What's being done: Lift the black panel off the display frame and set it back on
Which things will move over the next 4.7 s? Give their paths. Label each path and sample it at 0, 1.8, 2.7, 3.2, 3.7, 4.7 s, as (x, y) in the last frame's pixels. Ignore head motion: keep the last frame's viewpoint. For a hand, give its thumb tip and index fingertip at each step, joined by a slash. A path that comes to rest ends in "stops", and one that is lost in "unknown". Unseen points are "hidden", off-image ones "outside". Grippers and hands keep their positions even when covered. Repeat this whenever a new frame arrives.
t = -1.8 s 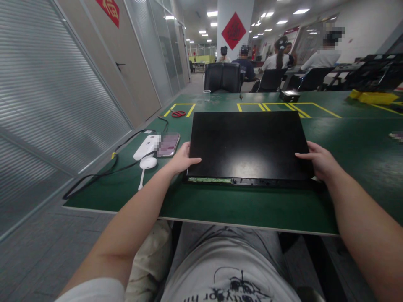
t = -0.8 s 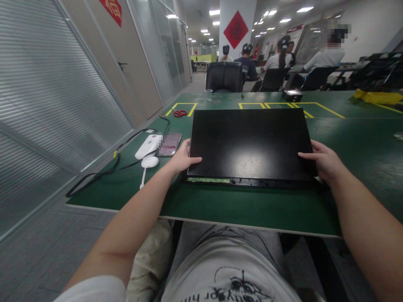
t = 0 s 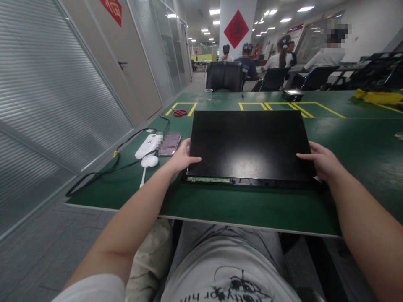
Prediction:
flat black rectangular panel: (249, 143) (248, 152) (248, 153) stops
left hand: (202, 160)/(197, 140) (201, 162)/(197, 154) stops
right hand: (294, 156)/(296, 143) (292, 158)/(292, 150) (296, 161)/(290, 151) (293, 161)/(291, 152) (293, 160)/(294, 152) (292, 161)/(288, 152)

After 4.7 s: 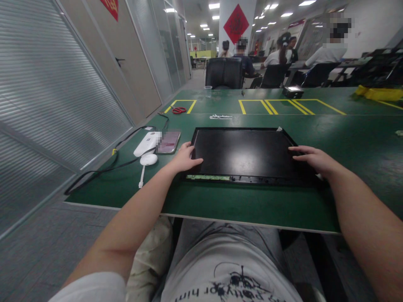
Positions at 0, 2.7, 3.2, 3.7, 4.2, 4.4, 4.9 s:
right hand: (292, 158)/(289, 150) (293, 154)/(291, 148) (303, 154)/(301, 151) stops

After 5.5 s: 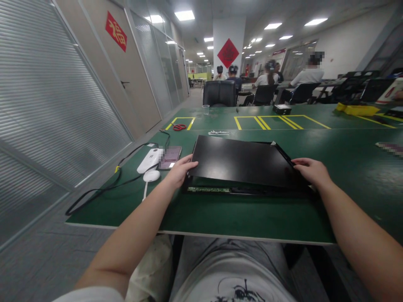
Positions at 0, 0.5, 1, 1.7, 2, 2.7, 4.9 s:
flat black rectangular panel: (241, 160) (243, 156) (243, 154) (253, 147) (259, 151) (325, 145) (294, 144)
left hand: (199, 163)/(198, 155) (199, 162)/(200, 151) (197, 160)/(196, 147) (189, 152)/(191, 143) (194, 154)/(195, 154) (194, 166)/(196, 162) (199, 163)/(196, 165)
right hand: (295, 167)/(291, 163) (293, 163)/(293, 162) (298, 158)/(299, 154) (312, 153)/(299, 151) (315, 154)/(304, 148) (334, 158)/(352, 153) (326, 155)/(332, 148)

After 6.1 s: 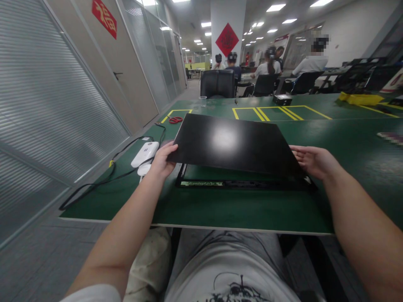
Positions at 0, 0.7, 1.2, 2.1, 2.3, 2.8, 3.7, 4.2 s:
flat black rectangular panel: (234, 143) (234, 149) (236, 151) (237, 152) stops
left hand: (179, 146)/(181, 142) (185, 150)/(183, 146) (187, 152)/(185, 148) (191, 155)/(189, 151) (192, 155)/(190, 152) (193, 157)/(191, 153) stops

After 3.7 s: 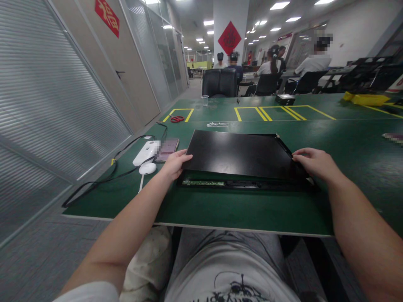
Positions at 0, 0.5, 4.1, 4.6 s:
left hand: (195, 157)/(193, 151) (193, 158)/(193, 150) (196, 164)/(193, 154) (199, 177)/(200, 161)

